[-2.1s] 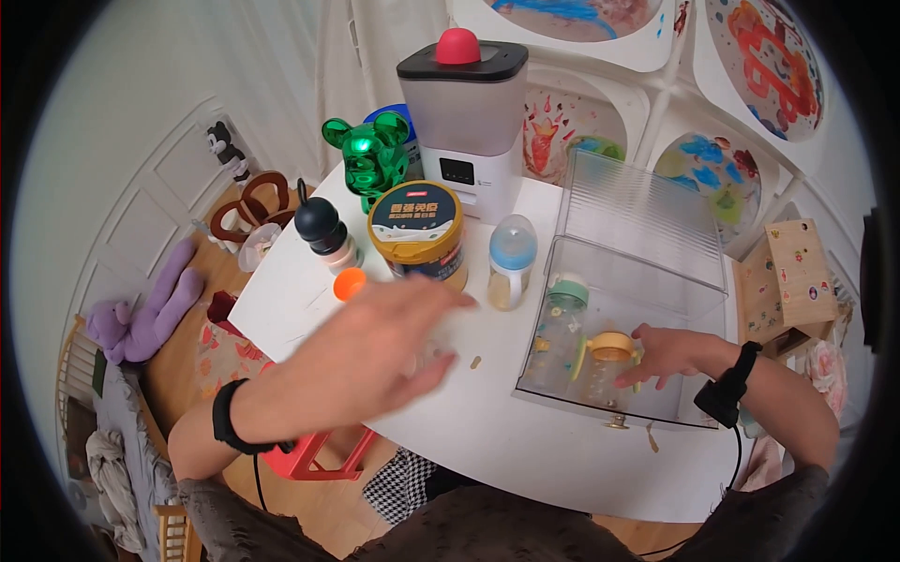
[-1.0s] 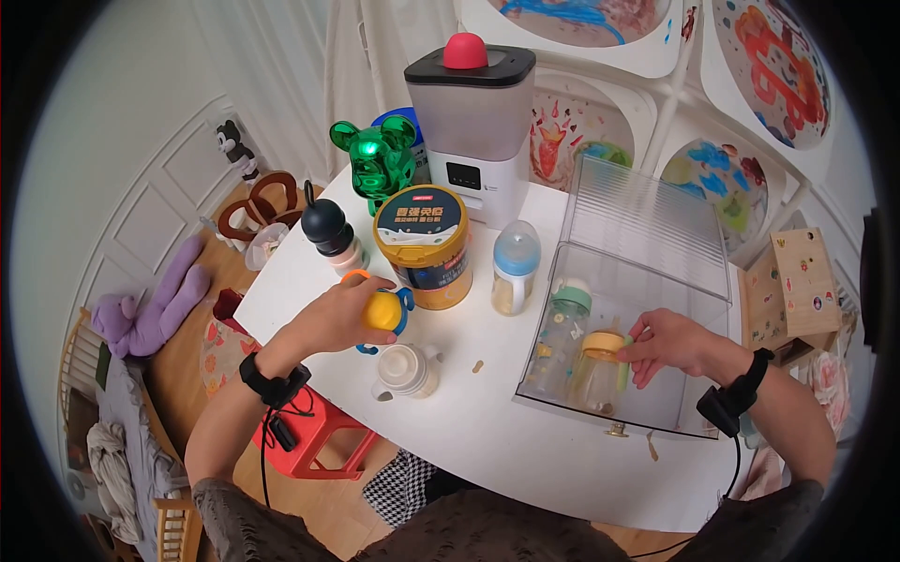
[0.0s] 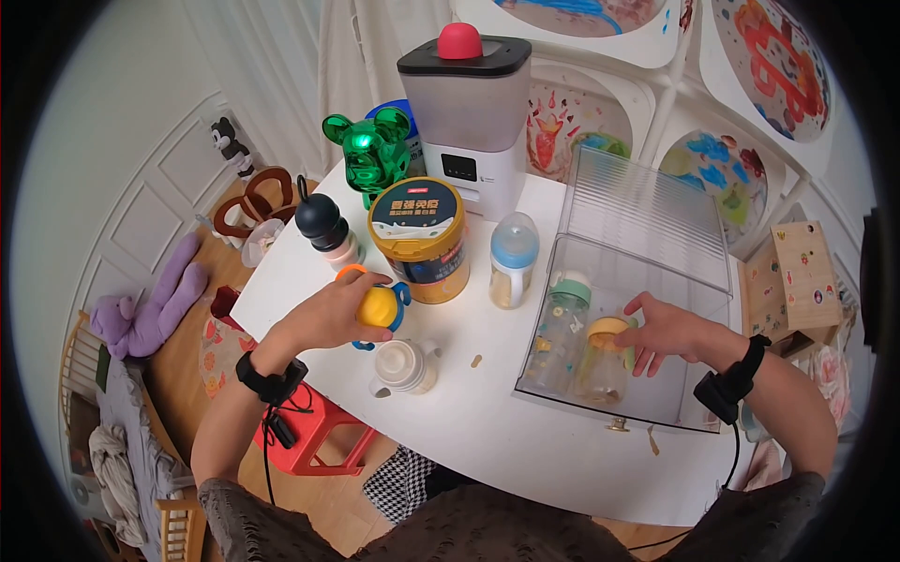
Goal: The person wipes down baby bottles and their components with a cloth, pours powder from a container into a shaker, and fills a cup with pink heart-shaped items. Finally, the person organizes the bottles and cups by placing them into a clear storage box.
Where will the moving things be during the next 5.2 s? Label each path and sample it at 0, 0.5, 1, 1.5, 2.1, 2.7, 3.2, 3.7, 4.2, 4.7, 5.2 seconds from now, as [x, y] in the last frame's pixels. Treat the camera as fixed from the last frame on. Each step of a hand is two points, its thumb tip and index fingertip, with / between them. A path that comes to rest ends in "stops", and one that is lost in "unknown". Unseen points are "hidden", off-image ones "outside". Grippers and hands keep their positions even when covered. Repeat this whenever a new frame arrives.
baby bottle with blue collar and white-blue handles: [512, 261] [512, 261] [515, 269] [549, 202] [629, 279] [625, 284] [688, 335] [661, 358] [648, 363] [644, 365] [640, 367]
left hand: [390, 338]/[387, 282] [429, 275]/[425, 227] [534, 272]/[526, 214] [554, 199]/[547, 151] [618, 278]/[634, 212] [574, 376]/[620, 367] [565, 381]/[624, 366] [576, 377]/[626, 368] [564, 397]/[624, 378] [580, 405]/[609, 382] [591, 393]/[626, 356]
right hand: [618, 342]/[631, 316] [627, 347]/[636, 319] [616, 352]/[629, 331] [626, 363]/[639, 307] [619, 347]/[614, 322] [631, 331]/[623, 333] [698, 371]/[711, 371] [658, 386]/[697, 365] [632, 393]/[669, 356] [624, 360]/[669, 366] [628, 365]/[654, 321]

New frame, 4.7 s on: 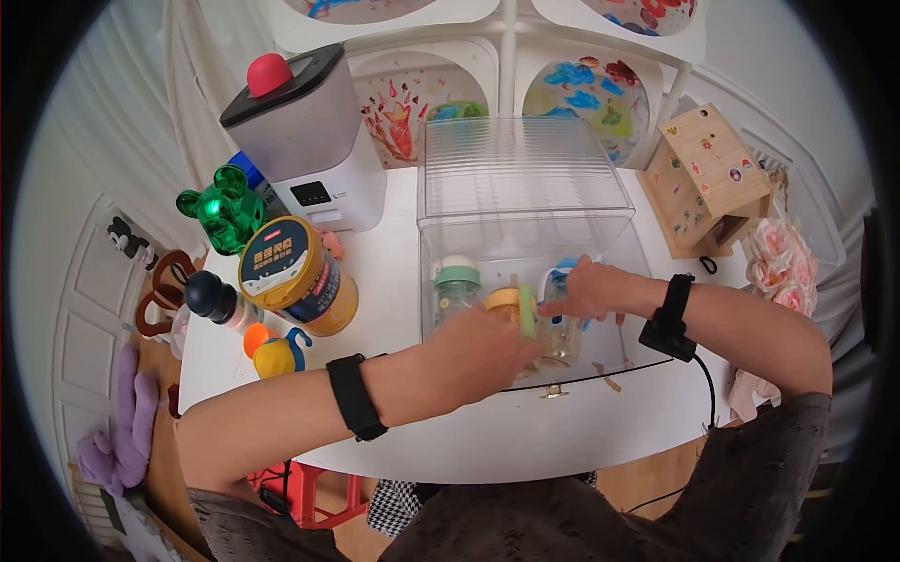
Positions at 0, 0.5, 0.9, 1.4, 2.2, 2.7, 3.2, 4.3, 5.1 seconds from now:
baby bottle with orange collar and green handle: [512, 323] [516, 316] [516, 322] [512, 304] [509, 303] [503, 308] [501, 314] [501, 302] [501, 302]
left hand: [502, 383]/[524, 349] [511, 366]/[531, 317] [492, 362]/[504, 311] [493, 352]/[492, 298] [491, 313]/[491, 285] [508, 297]/[508, 276] [508, 311]/[508, 283] [275, 364]/[265, 315] [348, 442]/[321, 370]
right hand: [535, 320]/[591, 305] [543, 321]/[558, 266] [543, 315]/[545, 285] [528, 314]/[555, 276] [538, 314]/[563, 256] [535, 333]/[554, 256] [527, 299]/[549, 277] [528, 291]/[563, 250] [526, 277]/[561, 230]

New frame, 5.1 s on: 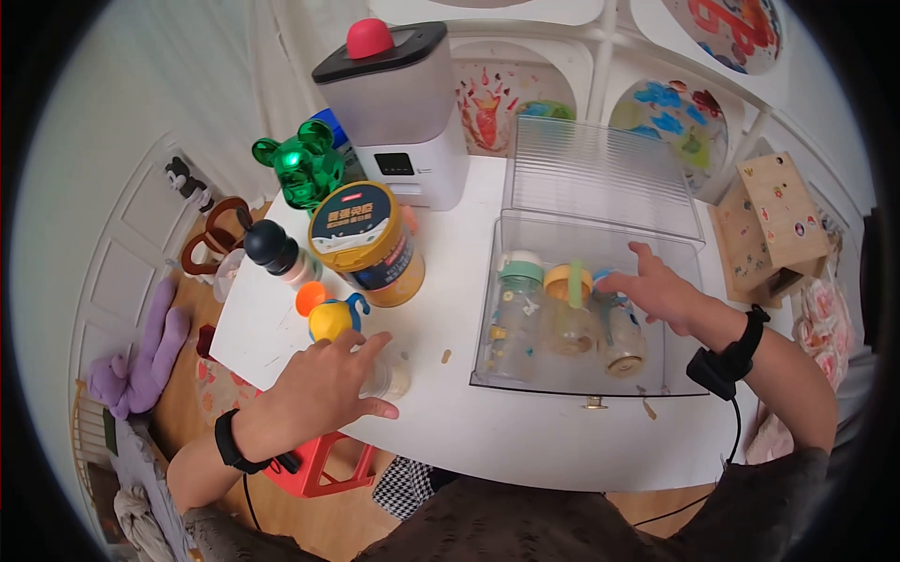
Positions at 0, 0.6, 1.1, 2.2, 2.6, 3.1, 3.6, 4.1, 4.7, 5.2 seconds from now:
baby bottle with blue collar and white-blue handles: [619, 323] [636, 331] [636, 331] [636, 331] [629, 315] [629, 315] [622, 317] [619, 324] stops
small baby bottle with white lid and handles: [380, 374] [380, 380] [661, 303] [651, 309] [652, 315] [655, 320] [657, 307] [655, 312] stops
left hand: [392, 417]/[382, 340] [355, 424]/[413, 328] [643, 341]/[675, 259] [582, 369]/[635, 331] [583, 366]/[637, 330] [589, 367]/[638, 328] [464, 360]/[486, 303] [538, 390]/[570, 342] [554, 343]/[589, 308] [544, 326]/[577, 294]
right hand: [601, 287]/[636, 248] [651, 282]/[642, 260] [695, 374]/[691, 336] [648, 349]/[683, 342] [655, 351]/[666, 287] [665, 357]/[652, 299] [618, 366]/[639, 316] [631, 356]/[638, 305] [654, 360]/[652, 299] [656, 345]/[664, 303]

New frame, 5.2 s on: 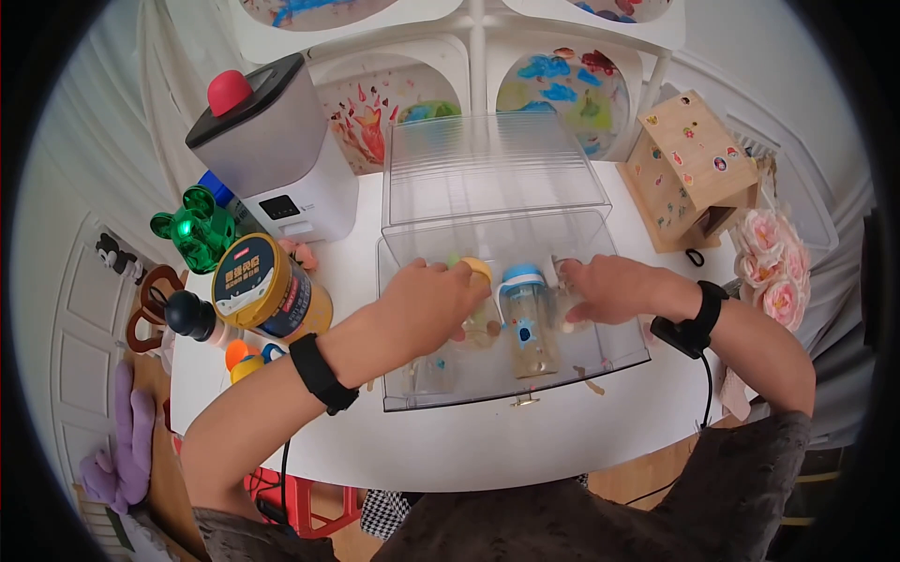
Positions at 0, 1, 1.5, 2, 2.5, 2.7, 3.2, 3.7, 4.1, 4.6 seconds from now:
baby bottle with pale blue collar and pink print: hidden [669, 321] [681, 286] [570, 351] [560, 350] [577, 351] [615, 303] [597, 336] [586, 339] [581, 348]
sippy cup with yellow and blue lid: [256, 367] [256, 367] [256, 367] [256, 367] [256, 367] [256, 367] [256, 367] [247, 384] [440, 379] [474, 364]
left hand: [448, 336]/[474, 296] [412, 444]/[440, 381] [441, 445]/[469, 396] [519, 417]/[541, 338] [529, 399]/[523, 320] [516, 404]/[502, 332] [273, 387]/[226, 343] [258, 412]/[215, 371] [440, 429]/[374, 354] [454, 376]/[436, 334]
right hand: [577, 325]/[577, 279] [674, 304]/[675, 256] [715, 315]/[727, 252] [609, 369]/[601, 317] [611, 382]/[614, 295] [600, 394]/[602, 316] [634, 341]/[641, 274] [613, 365]/[607, 305] [603, 369]/[590, 317] [604, 373]/[590, 322]

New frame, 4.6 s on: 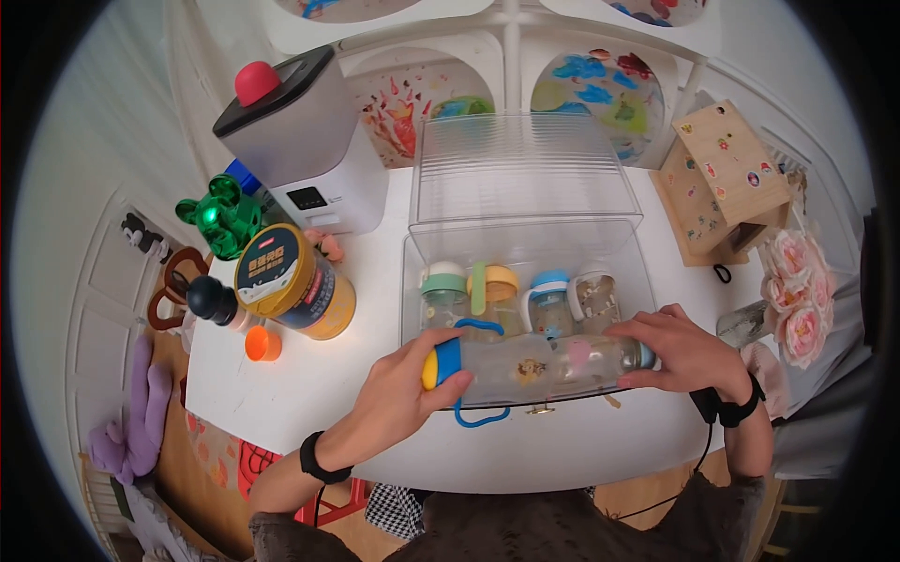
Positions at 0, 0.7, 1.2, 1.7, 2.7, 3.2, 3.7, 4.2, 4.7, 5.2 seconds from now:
baby bottle with pale blue collar and pink print: [602, 360] [579, 362] [572, 363] [579, 368] [583, 370] [585, 368] [572, 372] [589, 372] [584, 379] [577, 378]
sippy cup with yellow and blue lid: [492, 370] [487, 357] [482, 350] [501, 314] [550, 279] [570, 279] [568, 279] [564, 285] [560, 281] [571, 280]
left hand: [471, 381]/[456, 337] [467, 373]/[451, 325] [463, 364]/[445, 320] [467, 311]/[462, 279] [554, 258]/[542, 252] [565, 302]/[575, 245] [539, 302]/[578, 250] [523, 310]/[572, 250] [557, 314]/[550, 247] [539, 320]/[533, 241]
right hand: [622, 389]/[612, 335] [620, 388]/[605, 339] [579, 396]/[560, 338] [594, 397]/[572, 319] [596, 303]/[577, 235] [586, 396]/[583, 325] [555, 419]/[536, 367] [558, 422]/[538, 370] [552, 436]/[558, 363] [610, 350]/[610, 277]

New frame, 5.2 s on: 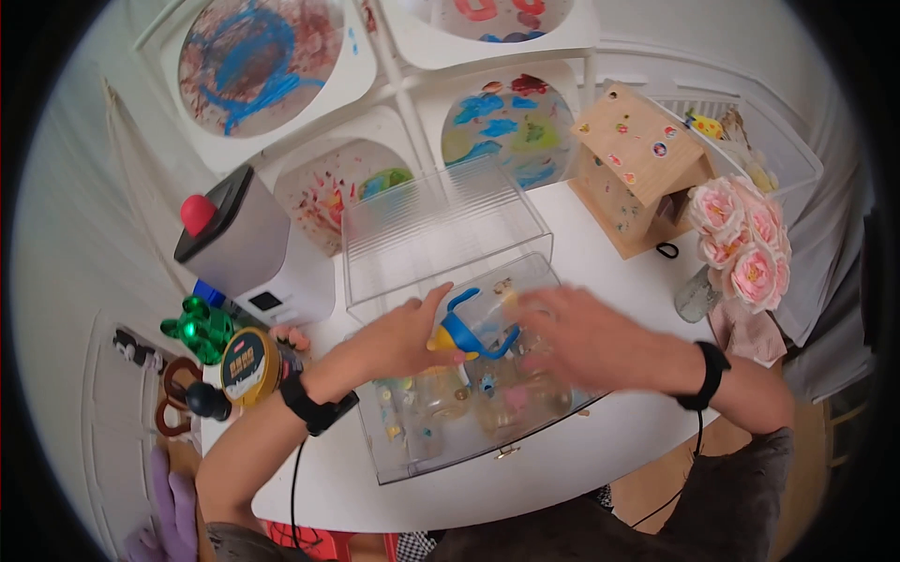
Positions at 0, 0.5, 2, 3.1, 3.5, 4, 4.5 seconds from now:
baby bottle with orange collar and green handle: [446, 389] [446, 389] [446, 389] [439, 389] [436, 388] [428, 381] [410, 378]
baby bottle with pale blue collar and pink print: [529, 400] [529, 400] [529, 400] [525, 398] [492, 415] [453, 435] [465, 430]
left hand: [463, 361]/[446, 294] [419, 487]/[427, 456] [406, 485]/[437, 462] [440, 411]/[461, 385] [424, 421]/[443, 377] [421, 411]/[443, 376] [447, 449]/[462, 402]
right hand: [529, 371]/[506, 308] [534, 331]/[495, 288] [530, 320]/[496, 282] [515, 437]/[491, 380] [472, 453]/[445, 392] [442, 473]/[414, 423] [510, 427]/[488, 401]

